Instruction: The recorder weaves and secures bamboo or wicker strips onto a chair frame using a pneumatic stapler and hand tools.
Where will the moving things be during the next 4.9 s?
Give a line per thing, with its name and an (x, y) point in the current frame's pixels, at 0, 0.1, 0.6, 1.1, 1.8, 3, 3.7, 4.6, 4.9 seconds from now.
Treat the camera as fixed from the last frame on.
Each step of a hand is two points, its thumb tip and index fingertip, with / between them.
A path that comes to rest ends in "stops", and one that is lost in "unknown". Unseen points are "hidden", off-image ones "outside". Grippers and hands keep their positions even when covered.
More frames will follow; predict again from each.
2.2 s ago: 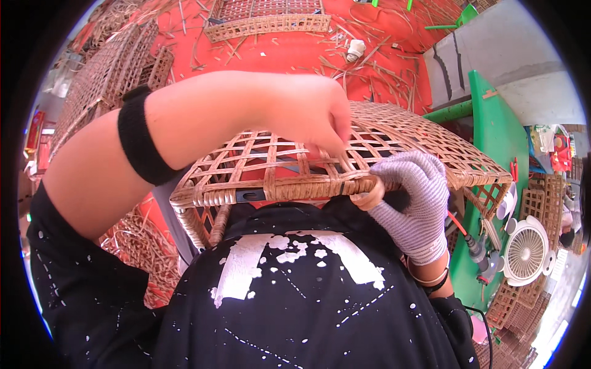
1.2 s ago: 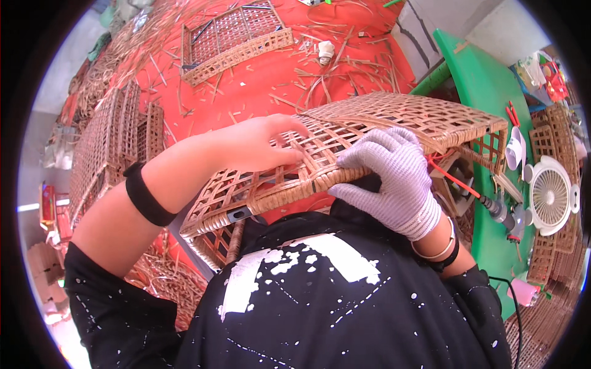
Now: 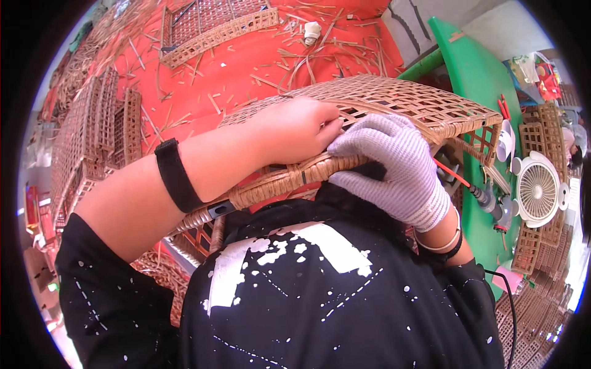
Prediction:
woven wicker chair frame: (346, 115) (347, 112) (341, 123) (320, 114) (351, 111) (301, 125) (300, 117) (278, 118) (278, 118)
gray pneumatic stapler: (496, 203) (496, 203) (496, 203) (496, 203) (496, 203) (500, 188) (577, 176) (390, 157) (374, 149)
left hand: (337, 127)/(328, 125) (338, 127)/(328, 127) (336, 130)/(324, 134) (326, 131)/(319, 129) (295, 129)/(297, 127) (312, 124)/(317, 123) (314, 127)/(319, 125) (323, 130)/(326, 123) (323, 131)/(325, 123)
right hand: (343, 175)/(346, 151) (342, 174)/(346, 150) (338, 193)/(343, 161) (331, 188)/(332, 161) (421, 159)/(425, 158) (513, 192)/(508, 190) (581, 186)/(576, 177) (403, 213)/(415, 190) (393, 192)/(420, 187)

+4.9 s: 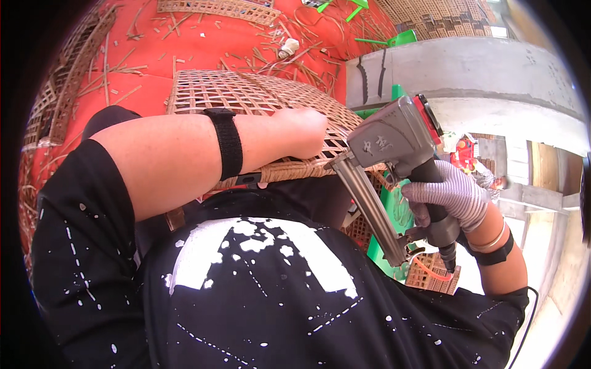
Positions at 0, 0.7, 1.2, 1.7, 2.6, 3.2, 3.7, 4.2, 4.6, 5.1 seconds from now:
woven wicker chair frame: (272, 111) (273, 110) (270, 108) (272, 110) (270, 108) (267, 109) (270, 108) (270, 108) (268, 112) (284, 117)
gray pneumatic stapler: (397, 166) (398, 165) (406, 160) (395, 157) (390, 162) (388, 161) (389, 158) (387, 157) (421, 174) (416, 203)
left hand: (310, 139)/(309, 133) (309, 140)/(310, 132) (307, 136)/(305, 132) (307, 141)/(307, 133) (307, 139)/(306, 132) (307, 138)/(307, 131) (306, 140)/(306, 134) (306, 139)/(305, 133) (306, 131)/(304, 132) (322, 129)/(322, 130)
right hand: (406, 190)/(407, 193) (401, 187)/(406, 195) (414, 187)/(421, 198) (406, 183)/(410, 189) (395, 187)/(402, 195) (395, 184)/(400, 191) (394, 181)/(396, 189) (394, 183)/(398, 189) (423, 200)/(420, 208) (419, 208)/(415, 208)

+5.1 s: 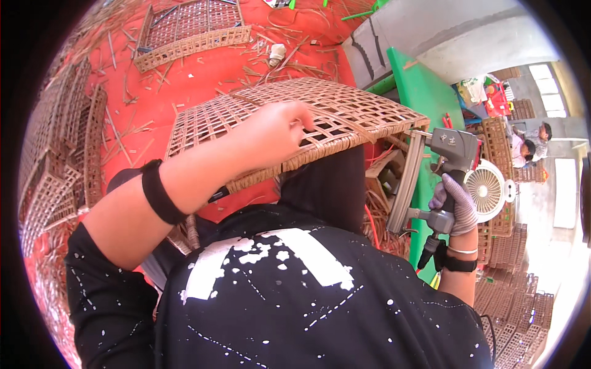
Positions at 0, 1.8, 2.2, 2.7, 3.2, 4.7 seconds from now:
woven wicker chair frame: (295, 120) (298, 110) (275, 129) stops
yellow-handled snips: hidden (430, 278) (453, 236) (328, 143) (403, 88) (322, 130)
left hand: (294, 123)/(299, 124) (239, 169)/(251, 126) (227, 180)/(236, 129) (317, 226)/(313, 201) (289, 170)/(279, 168) (280, 128)/(277, 108)
right hand: (447, 175)/(444, 176) (428, 276)/(430, 282) (461, 229)/(460, 234) (358, 156)/(344, 145) (375, 139)/(349, 107) (353, 142)/(341, 122)

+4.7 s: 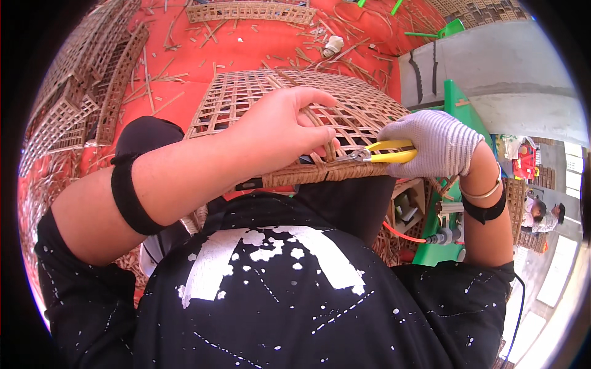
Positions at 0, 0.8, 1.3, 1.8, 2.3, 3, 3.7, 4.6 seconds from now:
woven wicker chair frame: (305, 115) (305, 115) (305, 115) (318, 127) (314, 121) (323, 42) (307, 42) (293, 38)
yellow-handled snips: (379, 152) (378, 138) (480, 184) (460, 252) hidden hidden (439, 263) (439, 263)
short wicker strip end: (319, 134) (314, 103) (185, 43) hidden hidden hidden hidden hidden
left hand: (334, 132)/(334, 108) (324, 96)/(326, 75) (172, 77)/(173, 47) (202, 214)/(213, 164) (189, 181)/(186, 138) outside outside (144, 12)/(139, 10)
right hand: (396, 169)/(389, 143) (397, 148)/(401, 127) (467, 182)/(478, 176) (452, 244)/(458, 256) (454, 235)/(467, 246) (323, 119)/(325, 102) (249, 198)/(249, 172) (446, 91)/(460, 94)

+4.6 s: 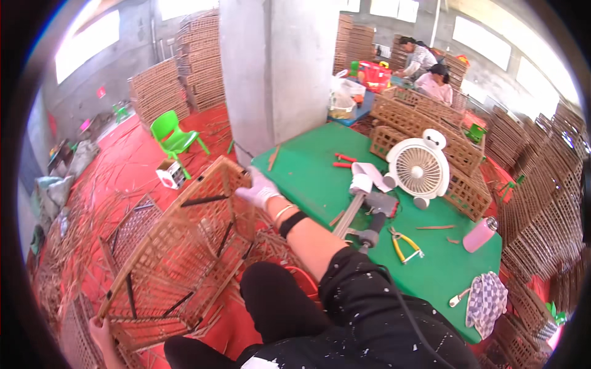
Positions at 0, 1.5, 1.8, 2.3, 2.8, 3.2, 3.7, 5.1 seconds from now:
woven wicker chair frame: (180, 258) (169, 305) (171, 295) (175, 295) (176, 306) (166, 317) (166, 324) (169, 299)
long wicker strips: (222, 283) (222, 283) (222, 283) (222, 283) (222, 283) (222, 283) (222, 283) (191, 253)
left hand: (102, 319)/(98, 318) (107, 365)/(98, 356) (100, 356)/(92, 346) unknown
right hand: (240, 189)/(252, 169) (230, 233)/(239, 225) (219, 226)/(230, 218) (219, 226)/(229, 219) (228, 222)/(235, 217) (227, 220)/(236, 209) (242, 237)/(249, 223) (224, 299)/(229, 311)

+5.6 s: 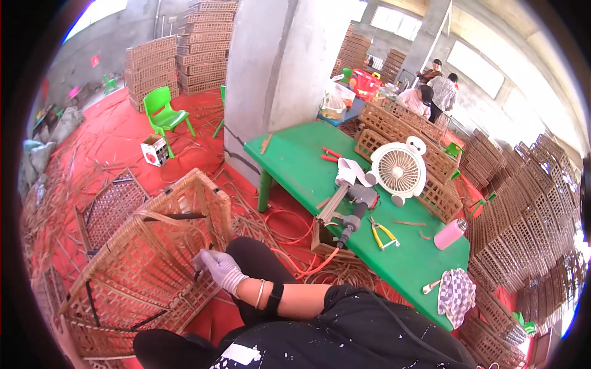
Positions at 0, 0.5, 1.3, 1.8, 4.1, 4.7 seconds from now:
woven wicker chair frame: (147, 269) (145, 267) (113, 296) (113, 296) (113, 296) (152, 265)
long wicker strips: (180, 223) (183, 211) (114, 262) (119, 286) (150, 176) (117, 289)
right hand: (201, 251)/(197, 264) (182, 248)/(180, 264) (155, 242)/(160, 261) (160, 236)/(167, 259) (129, 134)/(133, 134) (198, 301)/(194, 295)

